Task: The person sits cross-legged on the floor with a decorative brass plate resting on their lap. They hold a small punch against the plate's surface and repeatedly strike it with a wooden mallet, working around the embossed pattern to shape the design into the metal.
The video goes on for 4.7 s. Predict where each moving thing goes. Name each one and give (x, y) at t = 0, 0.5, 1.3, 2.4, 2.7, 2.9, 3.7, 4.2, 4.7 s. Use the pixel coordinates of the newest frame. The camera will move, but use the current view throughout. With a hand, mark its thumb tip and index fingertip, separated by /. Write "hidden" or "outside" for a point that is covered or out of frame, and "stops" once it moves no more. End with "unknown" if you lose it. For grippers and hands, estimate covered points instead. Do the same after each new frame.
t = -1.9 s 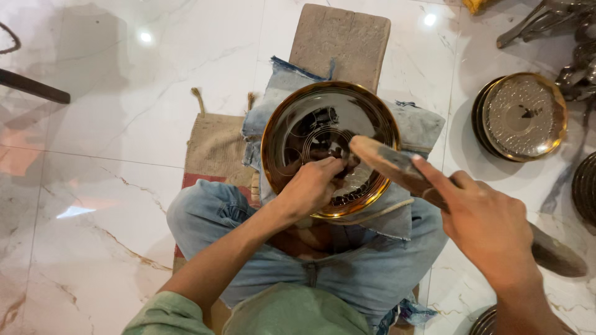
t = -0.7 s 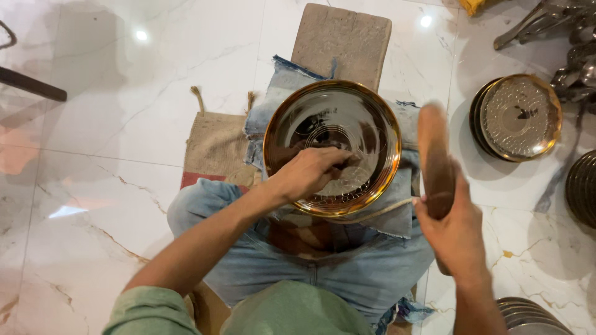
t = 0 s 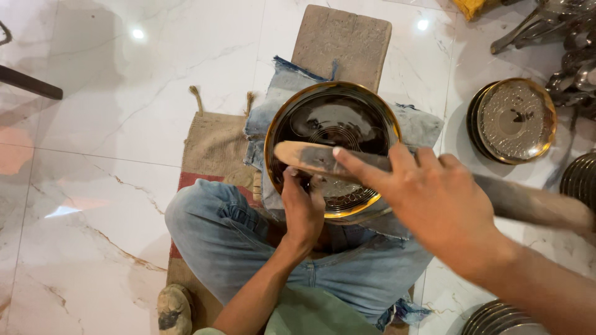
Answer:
wooden mallet stick: (433, 184) (432, 171) (441, 196) (423, 245) (412, 258) (442, 242) (411, 151) (392, 174) (445, 210)
small metal punch: (300, 177) (307, 180) (319, 146) (361, 192) (363, 174) (364, 179) (320, 154) (297, 174) (333, 159)
left hand: (316, 175)/(307, 167) (322, 174)/(312, 165) (330, 161)/(325, 146) (346, 197)/(371, 192) (344, 180)/(371, 170) (348, 187)/(373, 176) (325, 168)/(320, 153) (315, 167)/(305, 163) (341, 176)/(342, 146)
right hand: (405, 182)/(336, 149) (395, 166)/(328, 139) (426, 211)/(422, 157) (387, 253)/(419, 231) (382, 255)/(433, 244) (405, 237)/(453, 230) (394, 169)/(375, 104) (374, 198)/(411, 165) (404, 217)/(433, 208)

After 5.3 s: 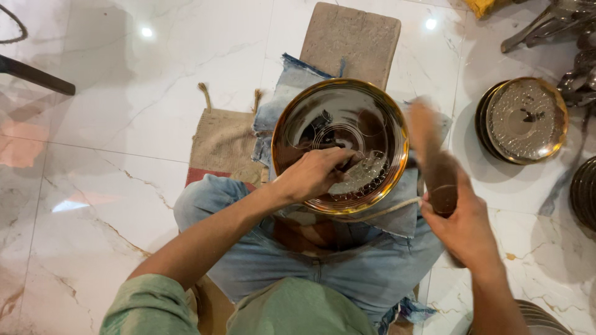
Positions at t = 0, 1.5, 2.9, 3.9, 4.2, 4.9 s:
wooden mallet stick: (441, 181) (404, 232) (430, 210) (451, 164) (432, 156) (409, 225)
small metal punch: (349, 162) (354, 175) (377, 173) (324, 155) (358, 155) (375, 186)
left hand: (347, 177)/(356, 153) (343, 186)/(369, 173) (362, 177)/(386, 169) (334, 163)/(327, 151) (347, 171)/(362, 146) (359, 192)/(385, 186)
right hand: (422, 210)/(433, 160) (382, 255)/(419, 229) (414, 230)/(448, 204) (437, 169)/(404, 123) (419, 176)/(448, 128) (399, 244)/(439, 224)

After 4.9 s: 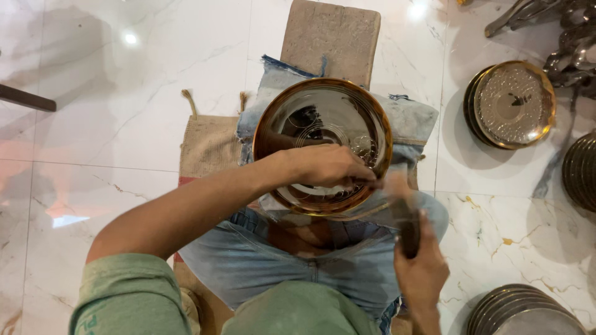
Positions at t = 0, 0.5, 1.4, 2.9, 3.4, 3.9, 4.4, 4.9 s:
wooden mallet stick: (405, 219) (438, 189) (437, 163) (444, 194) (399, 168) (431, 187) (401, 246) (415, 203)
small metal punch: (367, 182) (352, 162) (337, 159) (333, 164) (324, 160) (346, 166) (361, 201) (344, 170)
left hand: (352, 189)/(377, 182) (342, 176)/(356, 158) (343, 172)/(344, 146) (330, 173)/(340, 157) (335, 171)/(328, 146) (339, 180)/(352, 160) (341, 207)/(365, 201) (337, 185)/(346, 168)
right hand: (396, 238)/(434, 215) (417, 214)/(440, 172) (421, 175)/(456, 127) (426, 199)/(424, 146) (401, 182)/(389, 129) (418, 206)/(444, 160) (380, 258)/(414, 241) (418, 223)/(422, 179)

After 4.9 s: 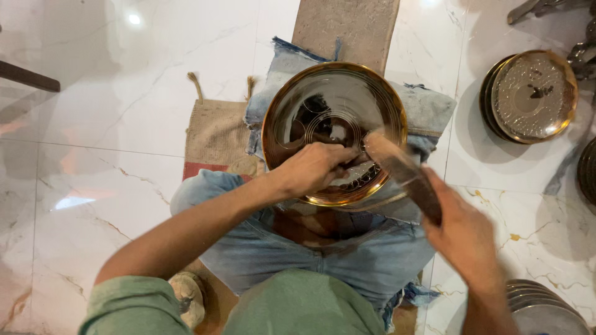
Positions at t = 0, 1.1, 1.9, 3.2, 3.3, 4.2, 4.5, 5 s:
wooden mallet stick: (424, 195) (446, 184) (409, 234) (496, 164) (499, 169) (432, 248) (438, 194) (456, 156)
small metal punch: (353, 160) (360, 158) (376, 194) (364, 162) (365, 164) (366, 191) (356, 169) (320, 159)
left hand: (345, 175)/(355, 158) (358, 172)/(369, 146) (357, 200)/(385, 193) (357, 177)/(370, 153) (357, 179)/(370, 154) (353, 202)/(377, 190) (347, 185)/(360, 162) (328, 173)/(316, 164)
right hand: (426, 216)/(433, 172) (423, 199)/(460, 164) (396, 252)/(427, 230) (449, 179)/(504, 140) (441, 189)/(486, 156) (394, 250)/(428, 237) (415, 212)/(441, 170) (416, 159)/(376, 108)

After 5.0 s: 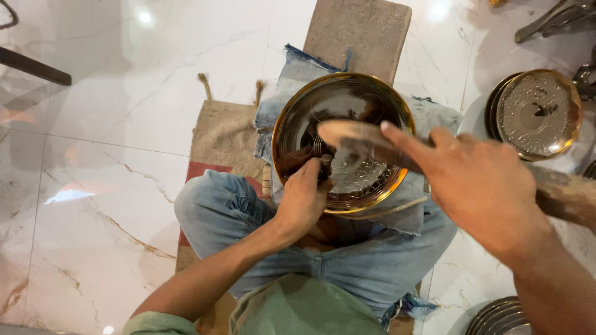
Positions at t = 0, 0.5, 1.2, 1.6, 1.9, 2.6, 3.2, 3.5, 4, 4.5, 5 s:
wooden mallet stick: (461, 169) (411, 157) (444, 164) (455, 187) (425, 208) (434, 205) (447, 168) (403, 147) (434, 195) (401, 238) (439, 197)
small metal punch: (325, 166) (304, 156) (331, 161) (338, 166) (364, 173) (351, 164) (318, 168) (315, 162) (347, 171) (365, 200) (355, 172)
left hand: (332, 179)/(321, 170) (327, 156)/(316, 148) (340, 175)/(332, 149) (338, 175)/(349, 155) (353, 188)/(369, 170) (347, 183)/(361, 154) (328, 175)/(320, 160) (327, 173)/(317, 164) (347, 188)/(355, 167) (343, 209)/(365, 199) (345, 186)/(364, 164)
right hand: (421, 171)/(383, 119) (398, 177)/(433, 139) (423, 181)/(461, 130) (439, 195)/(416, 146) (421, 224)/(456, 194) (414, 227)/(453, 200) (427, 170)/(384, 132) (394, 170)/(367, 109) (424, 205)/(425, 163) (393, 253)/(421, 231) (412, 218)/(449, 187)

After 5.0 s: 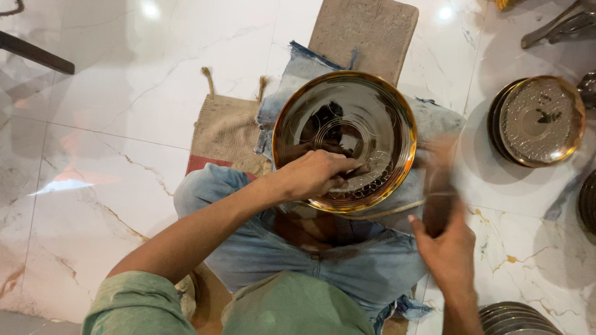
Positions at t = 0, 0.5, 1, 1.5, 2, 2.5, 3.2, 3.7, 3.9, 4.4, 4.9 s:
wooden mallet stick: (439, 200) (408, 143) (416, 133) (415, 211) (427, 184) (456, 194) (446, 167) (407, 143) (445, 164) (428, 182) (415, 241)
small metal punch: (356, 171) (328, 158) (319, 161) (347, 170) (342, 168) (350, 167) (310, 174) (315, 165) (319, 171) (354, 176) (364, 188)
left hand: (344, 185)/(365, 164) (329, 174)/(326, 152) (326, 176)/(321, 155) (337, 183)/(359, 164) (335, 184)/(343, 160) (344, 186)/(356, 159) (323, 178)/(308, 164) (328, 176)/(319, 158) (328, 178)/(322, 162) (348, 189)/(358, 170) (357, 198)/(375, 185)
right hand: (411, 220)/(448, 190) (410, 166)/(408, 113) (404, 158)/(429, 94) (406, 228)/(432, 190) (411, 201)/(444, 151) (425, 203)/(465, 177) (409, 163)/(351, 127) (399, 167)/(385, 103) (417, 160)/(367, 124) (425, 212)/(444, 168) (393, 256)/(434, 233)

